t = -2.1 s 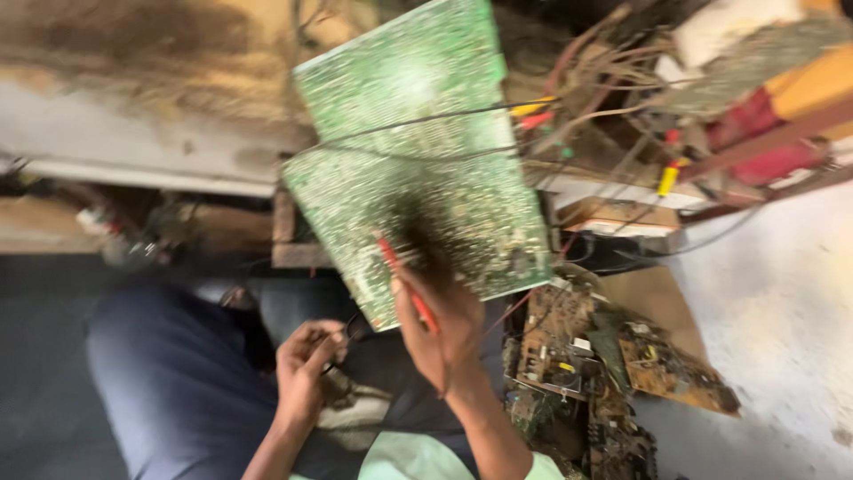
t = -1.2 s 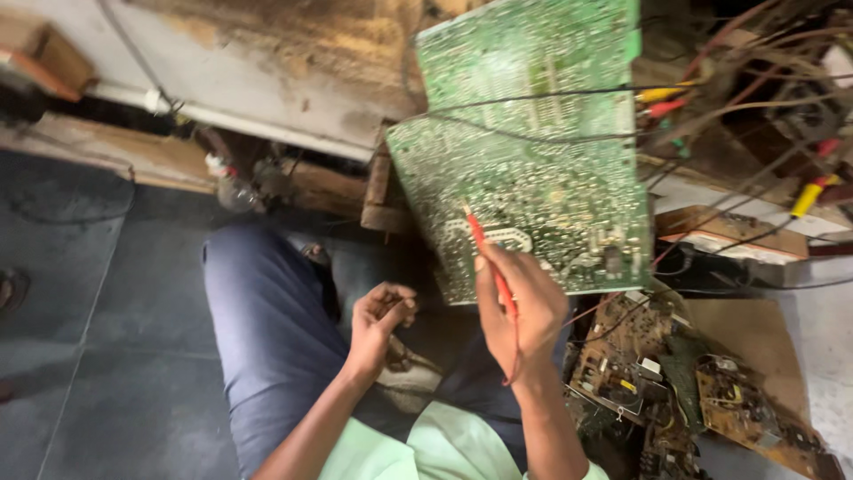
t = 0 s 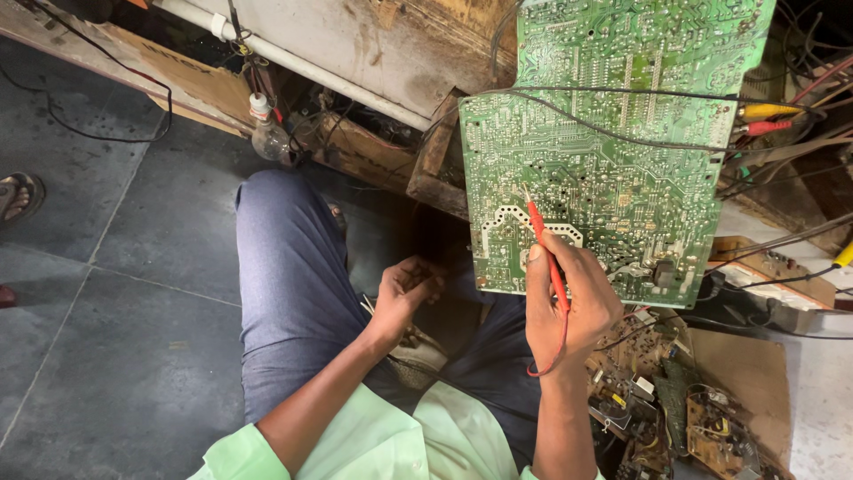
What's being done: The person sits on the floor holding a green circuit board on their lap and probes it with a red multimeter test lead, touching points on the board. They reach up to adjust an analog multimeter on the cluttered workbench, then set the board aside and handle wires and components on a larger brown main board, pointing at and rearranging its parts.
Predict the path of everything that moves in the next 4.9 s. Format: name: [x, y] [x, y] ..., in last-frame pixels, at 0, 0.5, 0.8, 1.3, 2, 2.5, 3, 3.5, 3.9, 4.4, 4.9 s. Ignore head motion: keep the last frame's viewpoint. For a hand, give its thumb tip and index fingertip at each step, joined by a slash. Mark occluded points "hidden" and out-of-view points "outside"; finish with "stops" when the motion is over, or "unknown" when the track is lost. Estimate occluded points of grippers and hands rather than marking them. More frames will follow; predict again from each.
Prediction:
red multimeter test probe: [548, 253] [546, 251] [546, 251] [546, 253] [545, 251] [547, 253] [546, 250] [561, 263] [594, 284] [611, 287] [615, 289]
left hand: [437, 280]/[441, 274] [436, 278]/[440, 272] [437, 277]/[441, 272] [438, 279]/[441, 273] [438, 278]/[441, 272] [439, 277]/[440, 273] [439, 275]/[441, 270] [443, 283]/[446, 277] [457, 293]/[459, 287] [465, 294]/[468, 288] [465, 291]/[468, 285]
right hand: [540, 248]/[548, 231] [539, 246]/[547, 228] [538, 245]/[546, 227] [537, 246]/[546, 228] [537, 245]/[544, 228] [541, 248]/[550, 228] [539, 243]/[549, 225] [551, 256]/[557, 239] [578, 280]/[594, 256] [594, 283]/[617, 261] [599, 285]/[622, 265]

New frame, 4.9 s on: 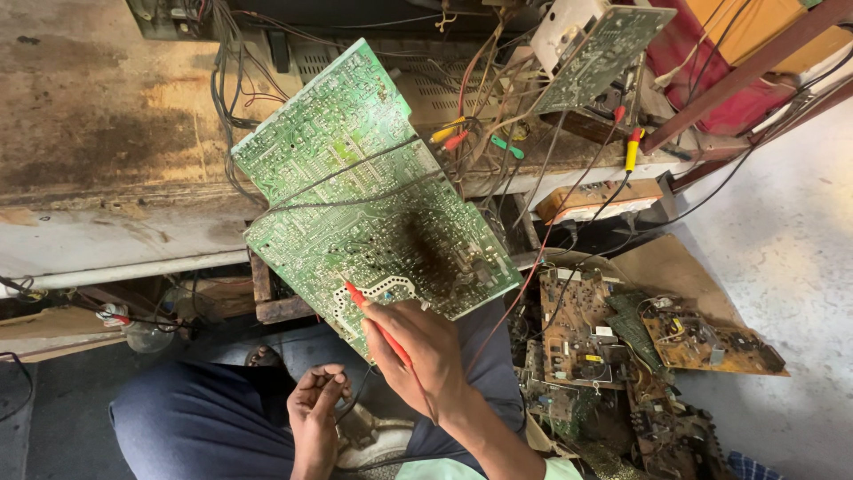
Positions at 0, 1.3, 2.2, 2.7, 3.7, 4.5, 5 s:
red multimeter test probe: [377, 321] [692, 110] [694, 126] [745, 133] [525, 338] [422, 334] [432, 338]
left hand: [338, 375]/[341, 367] [394, 342]/[387, 330] [411, 317]/[410, 310] [413, 314]/[413, 309] [505, 356]/[504, 342] [434, 325]/[445, 352] [443, 331]/[459, 347]
right hand: [368, 325]/[366, 302] [686, 93]/[692, 88] [678, 127]/[676, 128] [751, 136]/[746, 118] [584, 333]/[574, 327] [536, 208]/[526, 195] [551, 209]/[546, 199]

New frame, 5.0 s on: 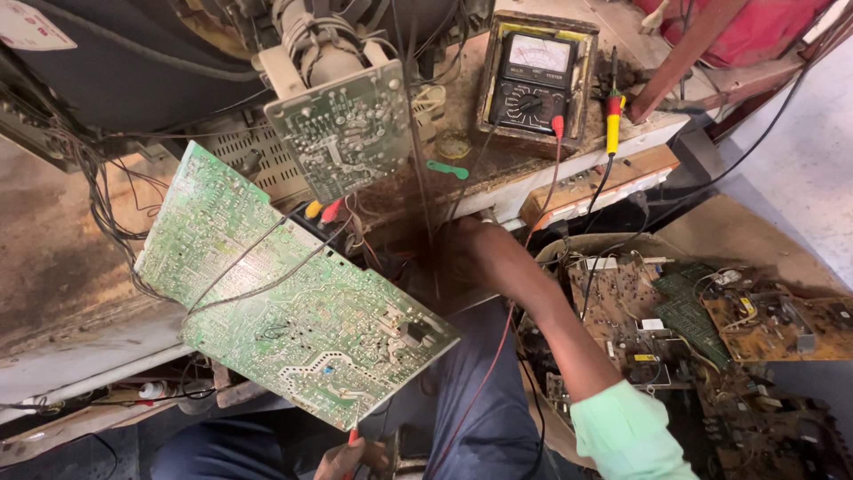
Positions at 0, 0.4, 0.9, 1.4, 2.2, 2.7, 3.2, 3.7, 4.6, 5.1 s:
red multimeter test probe: [353, 439] [342, 469] [333, 467] [412, 445] [308, 457] [293, 457] [336, 457] [349, 464] [332, 466] [268, 458]
green-handled screwdriver: hidden [517, 244] [532, 255] [443, 454] [411, 447] [400, 449] [412, 462] [420, 464] [419, 451] [594, 211]
left hand: [366, 427]/[390, 442] outside/[349, 444] [340, 479]/[340, 444] outside/[465, 452] [386, 474]/[347, 468] [381, 473]/[350, 474] [396, 469]/[365, 467] [398, 466]/[368, 454] [384, 462]/[358, 436] [310, 464]/[275, 422]
right hand: [461, 263]/[454, 251] [546, 251]/[546, 237] [569, 266]/[564, 254] [437, 449]/[432, 440] [418, 460]/[424, 424] [400, 465]/[405, 445] [416, 475]/[433, 425] [412, 467]/[432, 436] [416, 453]/[432, 430] [589, 203]/[635, 193]

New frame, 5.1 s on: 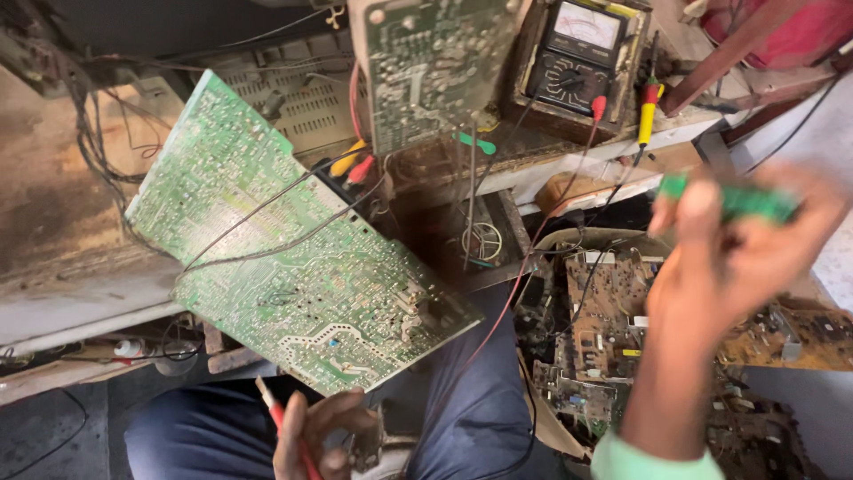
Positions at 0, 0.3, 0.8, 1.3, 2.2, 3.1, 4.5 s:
red multimeter test probe: [289, 435] [303, 429] [294, 418] [302, 416] [308, 410] [310, 408] [315, 409]
green-handled screwdriver: [706, 196] [664, 22] [637, 4] [630, 6] [620, 3] [618, 2] outside
left hand: [334, 444]/[297, 397] [309, 447]/[292, 391] [303, 425]/[284, 407] [312, 424]/[294, 407] stops
right hand: [695, 187]/[751, 181] [652, 30]/outside [654, 3]/outside outside outside outside outside

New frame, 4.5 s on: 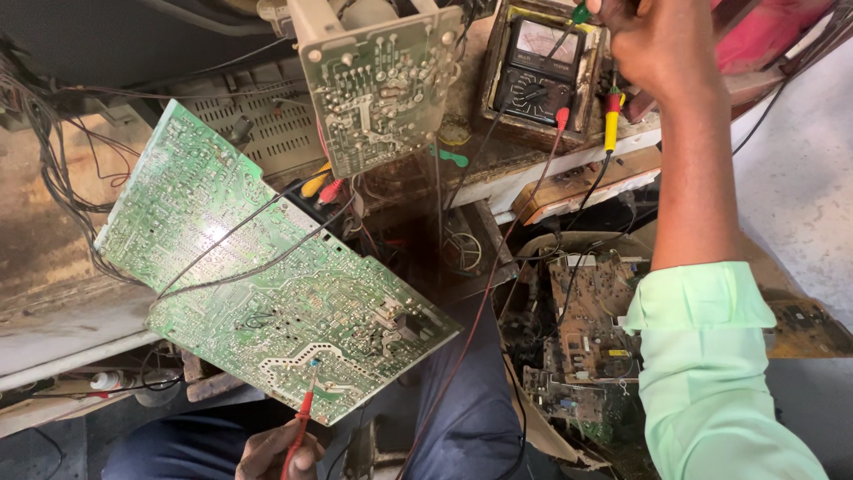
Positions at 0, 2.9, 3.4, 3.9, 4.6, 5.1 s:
red multimeter test probe: [299, 429] [297, 432] [291, 436] [282, 439] stops
green-handled screwdriver: [578, 17] [558, 29] [554, 36] [562, 30] [557, 35] [553, 37]
right hand: [607, 2]/[610, 7] [578, 11]/[576, 14] [565, 17]/[568, 12] [584, 11]/[581, 21] [580, 18]/[578, 21] [573, 14]/[574, 21]

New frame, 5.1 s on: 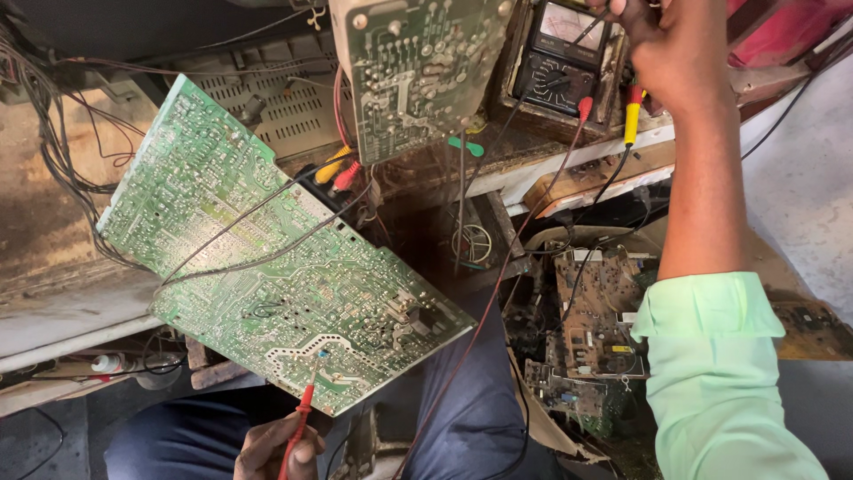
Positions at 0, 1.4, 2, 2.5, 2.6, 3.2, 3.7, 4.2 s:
red multimeter test probe: [297, 427] [294, 424] [295, 438] [288, 475] outside outside outside outside
green-handled screwdriver: [596, 20] [589, 19] [616, 13] [576, 216] [529, 250] hidden hidden hidden
left hand: [300, 440]/[287, 422] [298, 436]/[288, 415] [297, 449]/[282, 432] [308, 458]/[291, 447] [319, 460]/[304, 456] outside outside [159, 471]/[153, 454]
right hand: outside/[620, 3] outside [621, 1]/outside [575, 204]/[593, 197] [518, 247]/[536, 236] [484, 343]/[483, 342] outside outside/[162, 469]

